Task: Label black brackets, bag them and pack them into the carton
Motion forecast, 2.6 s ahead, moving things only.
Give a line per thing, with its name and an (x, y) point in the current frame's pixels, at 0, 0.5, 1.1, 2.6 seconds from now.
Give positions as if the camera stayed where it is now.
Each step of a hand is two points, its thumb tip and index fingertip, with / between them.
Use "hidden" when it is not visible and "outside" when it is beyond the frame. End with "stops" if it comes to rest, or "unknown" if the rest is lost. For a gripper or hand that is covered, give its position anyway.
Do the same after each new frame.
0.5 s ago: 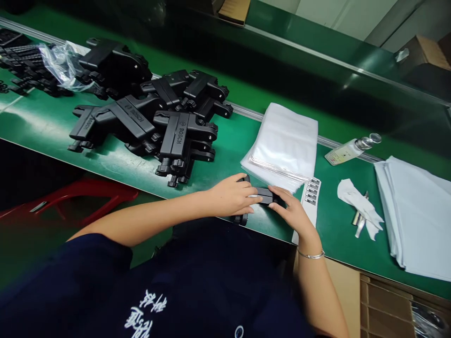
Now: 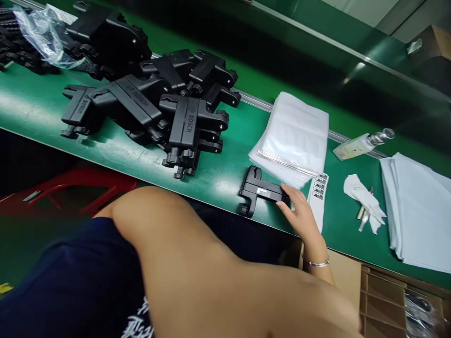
black plastic bracket: (259, 191) (268, 191) (305, 204) (315, 207)
clear plastic bag: (295, 134) (295, 134) (295, 137) (244, 164)
small barcode label: (264, 192) (269, 195) (309, 208) (319, 213)
right hand: (279, 201)/(280, 184) (279, 203)/(280, 185) (316, 218)/(324, 207) (327, 225)/(345, 215)

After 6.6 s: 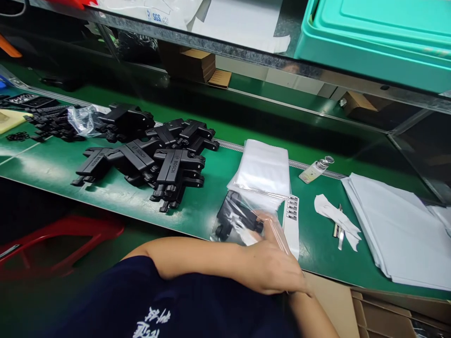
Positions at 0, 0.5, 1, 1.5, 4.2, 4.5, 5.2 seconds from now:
black plastic bracket: (238, 216) (230, 240) (241, 230) (260, 255) hidden (386, 328) (386, 328)
black plastic bracket: (174, 167) (174, 167) (174, 167) (174, 167) (233, 200) (264, 212) (250, 220)
clear plastic bag: (250, 223) (238, 246) (246, 231) (261, 260) hidden (387, 328) (387, 328)
small barcode label: hidden (214, 240) (229, 246) hidden hidden hidden hidden
left hand: (289, 278)/(303, 282) (226, 243)/(243, 228) (236, 237)/(247, 194) (252, 257)/(263, 237) (226, 198)/(234, 199) (241, 200)/(258, 203) (241, 223)/(238, 206)
right hand: (253, 228)/(255, 218) (235, 239)/(233, 219) (265, 215)/(265, 204) (274, 253)/(277, 233) (260, 242)/(252, 219) (267, 242)/(269, 218) (283, 225)/(276, 227)

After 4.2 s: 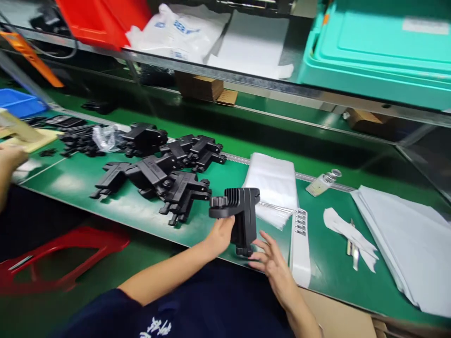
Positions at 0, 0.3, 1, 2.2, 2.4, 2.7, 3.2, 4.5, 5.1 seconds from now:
black plastic bracket: (241, 214) (274, 226) (259, 234) (240, 233) (238, 235) (242, 243) (252, 234) (235, 207) (254, 239)
left hand: (235, 212)/(243, 213) (250, 214)/(266, 218) (250, 238)/(246, 220) (226, 229)/(231, 213) (226, 226)/(231, 214) (229, 254)/(235, 226) (239, 229)/(238, 213) (216, 196)/(227, 203) (249, 211)/(257, 204)
right hand: (270, 259)/(261, 233) (277, 259)/(278, 233) (293, 241)/(285, 243) (275, 245)/(277, 228) (272, 252)/(270, 239) (278, 249)/(273, 248) (279, 246)/(275, 244) (240, 256)/(232, 243) (259, 259)/(265, 235)

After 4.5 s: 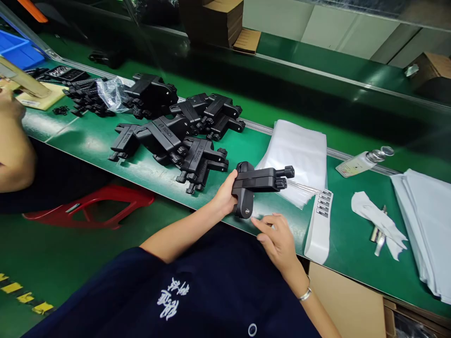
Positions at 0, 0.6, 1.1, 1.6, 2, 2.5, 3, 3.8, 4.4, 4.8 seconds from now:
black plastic bracket: (255, 183) (278, 220) (298, 218) (280, 215) (257, 214) (249, 196) (255, 197) (257, 195) (264, 209) (261, 209)
small barcode label: (322, 213) (322, 213) (322, 213) (322, 213) (322, 213) (322, 213) (327, 224) (314, 215) (271, 209) (267, 211)
left hand: (236, 169)/(246, 177) (276, 191)/(284, 183) (275, 227)/(286, 195) (265, 188)/(274, 197) (262, 186)/(274, 194) (249, 180)/(246, 170) (331, 227)/(334, 214) (286, 198)/(290, 186) (260, 196)/(266, 189) (260, 197)/(267, 189)
right hand: (263, 236)/(253, 221) (282, 240)/(287, 215) (320, 239)/(312, 215) (304, 229)/(304, 221) (265, 234)/(272, 212) (328, 218)/(332, 231) (334, 232)/(330, 232) (310, 236)/(314, 219) (279, 206)/(278, 212) (274, 207)/(273, 213)

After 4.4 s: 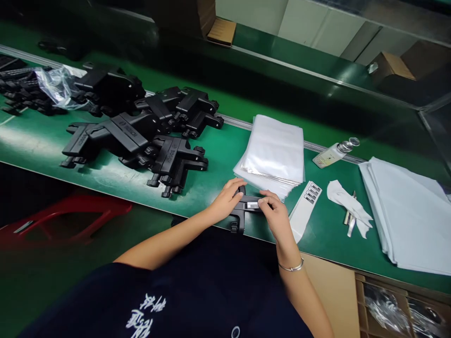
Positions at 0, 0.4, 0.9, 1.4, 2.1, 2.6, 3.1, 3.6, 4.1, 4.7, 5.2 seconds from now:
metal tweezers: (352, 221) (352, 221) (352, 221) (352, 221) (352, 221) (352, 221) (352, 221) (356, 226) (370, 241) (288, 223) (288, 219)
left hand: (241, 193)/(248, 185) (241, 194)/(248, 185) (241, 193)/(247, 185) (240, 193)/(247, 185) (238, 217)/(247, 211) (245, 222)/(256, 210) (236, 211)/(246, 202) (240, 211)/(249, 204) (243, 209)/(252, 203) (245, 210)/(255, 204) (249, 211)/(253, 207)
right hand: (260, 201)/(259, 207) (255, 202)/(255, 208) (255, 202)/(255, 209) (255, 202)/(254, 209) (264, 208)/(262, 196) (263, 212)/(261, 197) (319, 200)/(317, 192) (349, 227)/(357, 225) (373, 240)/(375, 244) (296, 221)/(294, 223) (299, 215)/(297, 219)

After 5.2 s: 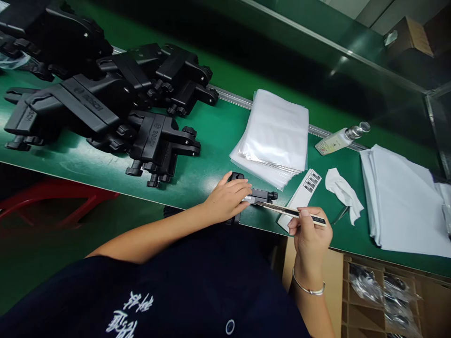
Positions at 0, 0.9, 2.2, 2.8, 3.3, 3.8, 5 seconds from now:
metal tweezers: (290, 212) (291, 209) (349, 194) stops
left hand: (247, 202)/(251, 197) (254, 203)/(254, 199) (236, 209)/(243, 190) (236, 208)/(242, 191) (236, 208)/(242, 190) (236, 208)/(242, 191) (235, 210)/(250, 201)
right hand: (302, 208)/(300, 212) (301, 204)/(299, 209) (256, 198)/(254, 203) (254, 193)/(254, 200) (255, 193)/(254, 200) (254, 193)/(254, 200) (262, 202)/(260, 187)

